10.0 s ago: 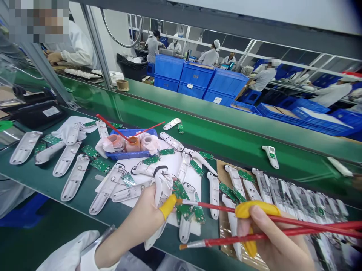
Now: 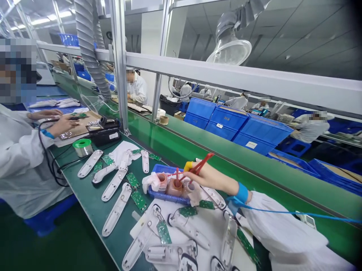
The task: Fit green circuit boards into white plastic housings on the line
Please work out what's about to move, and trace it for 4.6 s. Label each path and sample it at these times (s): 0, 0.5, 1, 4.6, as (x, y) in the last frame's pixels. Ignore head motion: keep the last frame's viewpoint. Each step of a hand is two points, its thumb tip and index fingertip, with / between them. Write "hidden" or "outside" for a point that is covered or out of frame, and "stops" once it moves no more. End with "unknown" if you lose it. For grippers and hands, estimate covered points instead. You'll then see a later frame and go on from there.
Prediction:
pair of red brushes: (195, 169) (286, 199) outside (189, 200)
right hand: (184, 172)/(189, 178) (236, 190)/(230, 195) outside outside

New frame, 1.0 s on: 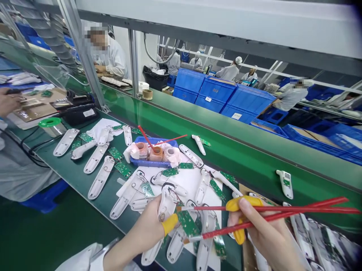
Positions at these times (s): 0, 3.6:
pair of red brushes: (269, 214) (160, 157)
white housing with green circuit board: (162, 221) (187, 247)
left hand: (185, 223)/(178, 201) (218, 259)/(188, 215)
right hand: (239, 198)/(232, 220) outside

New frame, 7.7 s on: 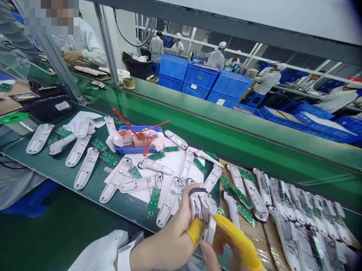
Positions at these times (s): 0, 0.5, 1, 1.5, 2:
white housing with green circuit board: (200, 218) (199, 215) (197, 221) (207, 229) (214, 229)
white plastic front cover: hidden (206, 221) (204, 221) (212, 232) (217, 232)
left hand: (212, 224)/(199, 184) (198, 214)/(208, 190) (193, 191)/(214, 191) (207, 197)/(233, 199) (208, 196)/(227, 202)

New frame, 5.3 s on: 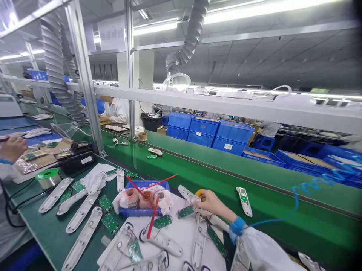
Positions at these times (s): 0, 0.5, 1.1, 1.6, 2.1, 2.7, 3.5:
pair of red brushes: (148, 207) (148, 207) (187, 182) (210, 251) (224, 270) outside (168, 180)
white housing with green circuit board: (189, 196) (169, 220) outside outside outside outside outside
right hand: (192, 201)/(194, 201) (153, 237)/(157, 203) (160, 187)/(163, 189) (191, 238)/outside (198, 251)/outside (201, 256)/(199, 266) (152, 186)/(154, 189)

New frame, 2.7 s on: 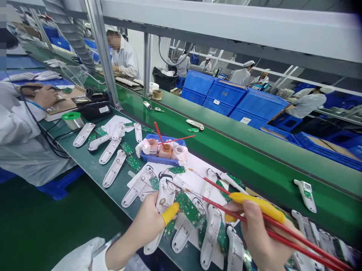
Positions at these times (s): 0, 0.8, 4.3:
pair of red brushes: (269, 228) (201, 133) (178, 156)
white housing with green circuit board: (160, 213) (150, 201) (203, 247)
left hand: (183, 207)/(174, 198) (158, 189)/(161, 188) (196, 204)/(201, 193)
right hand: (241, 198)/(231, 203) (179, 137)/(179, 140) (211, 252)/(213, 224)

